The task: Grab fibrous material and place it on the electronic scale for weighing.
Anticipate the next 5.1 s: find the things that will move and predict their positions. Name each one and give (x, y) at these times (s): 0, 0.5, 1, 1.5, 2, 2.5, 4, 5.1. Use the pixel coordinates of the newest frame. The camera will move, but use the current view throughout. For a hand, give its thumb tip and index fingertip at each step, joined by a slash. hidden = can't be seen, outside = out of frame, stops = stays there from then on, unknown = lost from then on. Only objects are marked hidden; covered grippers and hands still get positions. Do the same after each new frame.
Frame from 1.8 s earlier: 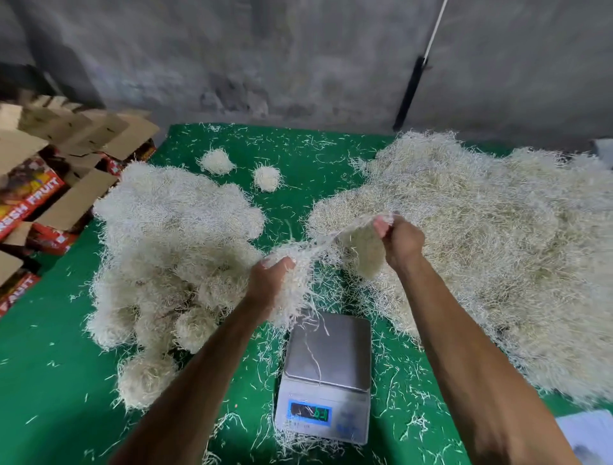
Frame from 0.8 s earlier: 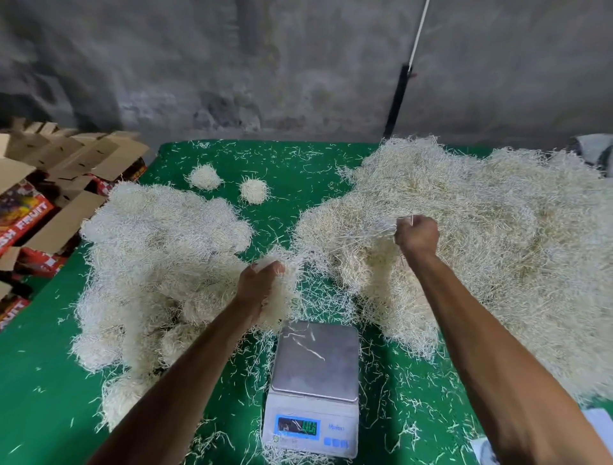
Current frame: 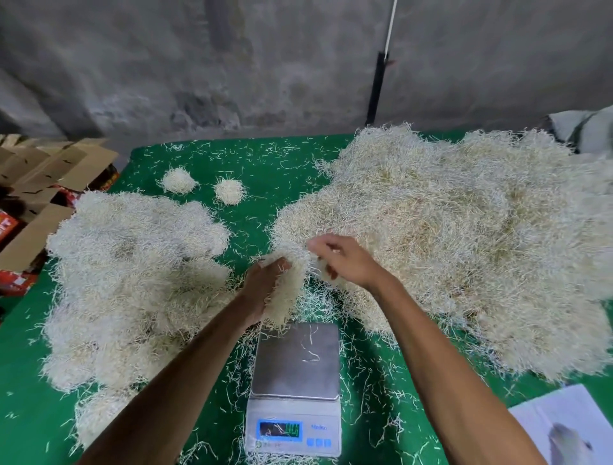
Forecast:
ball of pale shredded fibre: (284, 287) (288, 292) (270, 297) (271, 318) (272, 339) (272, 365) (284, 354) (244, 291)
left hand: (284, 268)/(288, 275) (288, 265)/(285, 271) (269, 272)/(271, 282) (249, 293)/(264, 298) (243, 320)/(263, 326) (246, 355)/(247, 345) (273, 337)/(262, 325) (248, 275)/(248, 278)
right hand: (310, 246)/(306, 249) (349, 222)/(345, 229) (388, 228)/(392, 218) (303, 327)/(292, 342) (275, 323)/(276, 319) (304, 316)/(302, 344) (300, 344)/(307, 336) (364, 211)/(364, 207)

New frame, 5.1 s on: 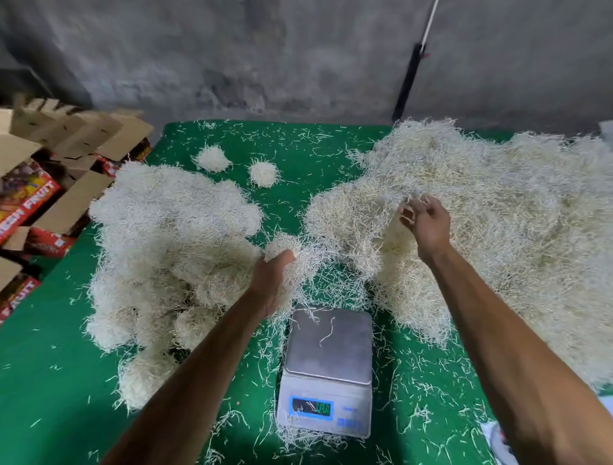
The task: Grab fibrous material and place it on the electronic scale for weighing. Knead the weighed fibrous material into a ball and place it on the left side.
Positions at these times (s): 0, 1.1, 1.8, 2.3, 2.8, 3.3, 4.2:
ball of pale shredded fibre: (290, 271) (322, 333) (324, 340) (324, 340) (327, 307) (285, 288) (198, 341)
left hand: (294, 256)/(293, 259) (317, 344)/(308, 320) (294, 338)/(287, 318) (285, 331)/(280, 317) (309, 304)/(312, 302) (286, 293)/(301, 297) (175, 327)/(217, 325)
right hand: (413, 204)/(412, 200) (326, 321)/(342, 357) (375, 341)/(369, 356) (374, 338)/(374, 336) (325, 287)/(360, 282) (268, 262)/(274, 253) (160, 345)/(160, 335)

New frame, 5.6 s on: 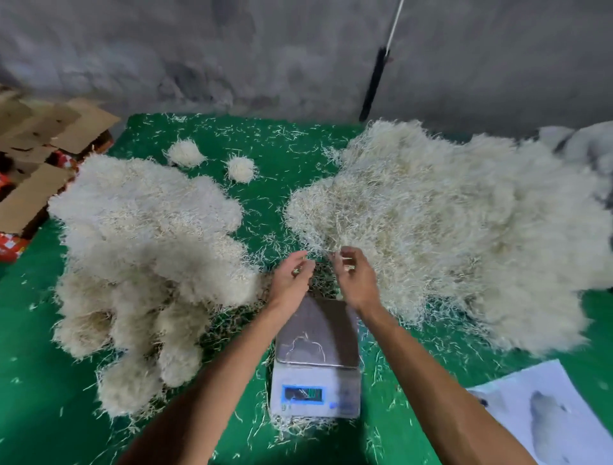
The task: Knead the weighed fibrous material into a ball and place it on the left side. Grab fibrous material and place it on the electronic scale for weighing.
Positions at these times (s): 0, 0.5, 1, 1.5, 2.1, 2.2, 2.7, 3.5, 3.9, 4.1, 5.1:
ball of pale shredded fibre: hidden hidden (331, 218) (343, 180) (359, 160) (357, 156) (348, 152) (341, 130) (313, 197) (306, 232) (323, 322)
left hand: (314, 262)/(309, 251) (346, 231)/(337, 226) (341, 198)/(339, 205) (386, 140)/(341, 139) (405, 165)/(387, 136) (383, 170)/(358, 133) (404, 112)/(379, 119) (365, 91)/(326, 76) (317, 173)/(288, 182) (325, 204)/(315, 210) (323, 326)/(308, 304)
right hand: (334, 256)/(340, 250) (346, 263)/(347, 242) (332, 217)/(333, 214) (365, 203)/(364, 192) (378, 175)/(374, 166) (376, 170)/(379, 148) (389, 166)/(370, 174) (363, 139)/(352, 141) (345, 173)/(339, 178) (311, 216)/(328, 186) (349, 315)/(348, 307)

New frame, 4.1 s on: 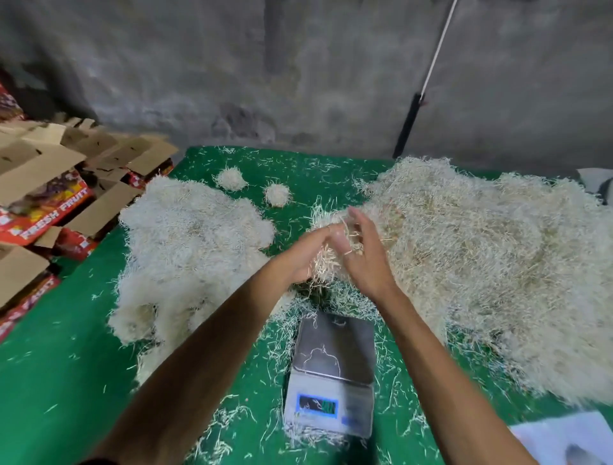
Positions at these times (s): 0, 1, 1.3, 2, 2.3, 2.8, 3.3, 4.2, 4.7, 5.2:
ball of pale shredded fibre: (329, 248) (341, 339) (340, 332) stops
left hand: (346, 222)/(338, 229) (339, 340)/(326, 318) (329, 328)/(319, 309) (312, 338)/(304, 329) (306, 336)/(301, 328) (273, 336)/(287, 316) (291, 283)/(293, 279) (337, 257)/(327, 231) (336, 255)/(335, 248) (317, 325)/(325, 301)
right hand: (332, 231)/(350, 208) (365, 332)/(365, 325) (375, 323)/(362, 326) (390, 329)/(385, 337) (382, 330)/(381, 331) (367, 284)/(365, 288) (329, 299)/(325, 287) (329, 236)/(330, 238) (350, 258)/(353, 258) (386, 278)/(370, 298)

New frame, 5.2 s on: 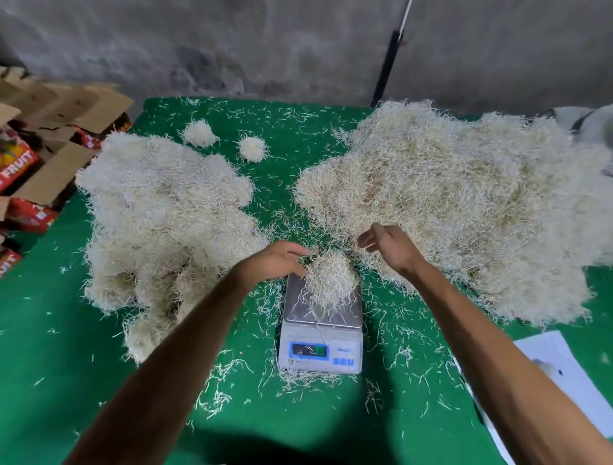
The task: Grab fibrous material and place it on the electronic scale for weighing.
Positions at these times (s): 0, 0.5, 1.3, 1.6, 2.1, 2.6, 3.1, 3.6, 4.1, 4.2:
left hand: (305, 276)/(312, 252) (277, 276)/(289, 261) (318, 253)/(318, 235) (332, 261)/(327, 247) (313, 234)/(315, 230) (315, 218)/(309, 216) (322, 147)/(317, 138) (327, 192)/(324, 182) (327, 172)/(340, 182) (336, 208)/(346, 213)
right hand: (372, 223)/(357, 245) (362, 225)/(354, 242) (343, 258)/(335, 252) (331, 247)/(328, 248) (342, 263)/(340, 261) (319, 201)/(314, 205) (345, 192)/(345, 202) (369, 190)/(362, 206) (367, 190)/(362, 193) (367, 199)/(361, 203)

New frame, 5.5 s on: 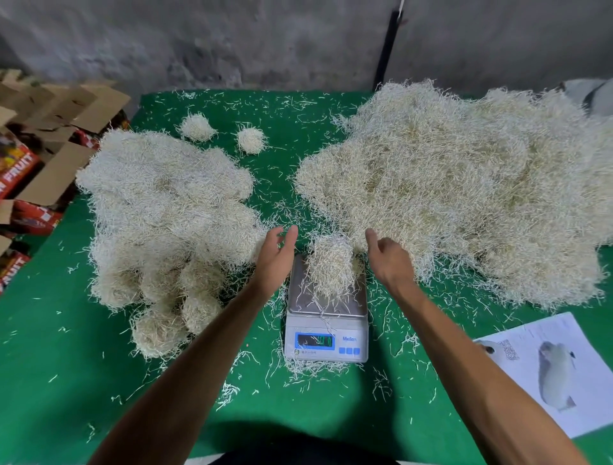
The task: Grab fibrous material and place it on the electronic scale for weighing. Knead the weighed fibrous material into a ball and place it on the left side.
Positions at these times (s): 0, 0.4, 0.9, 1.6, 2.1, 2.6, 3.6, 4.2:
ball of pale shredded fibre: (331, 268) (333, 269) (314, 234) (248, 222) (187, 246) (176, 268) hidden hidden
left hand: (295, 226)/(285, 226) (328, 241)/(325, 239) (314, 208)/(309, 227) (250, 229)/(244, 223) (186, 222)/(205, 223) (129, 268)/(168, 265) (311, 204)/(304, 178) (343, 181)/(340, 184)
right hand: (368, 230)/(369, 258) (353, 233)/(352, 276) (306, 217)/(306, 212) (225, 207)/(229, 192) (145, 237)/(145, 218) (158, 258)/(175, 256) (316, 199)/(327, 176) (339, 196)/(352, 178)

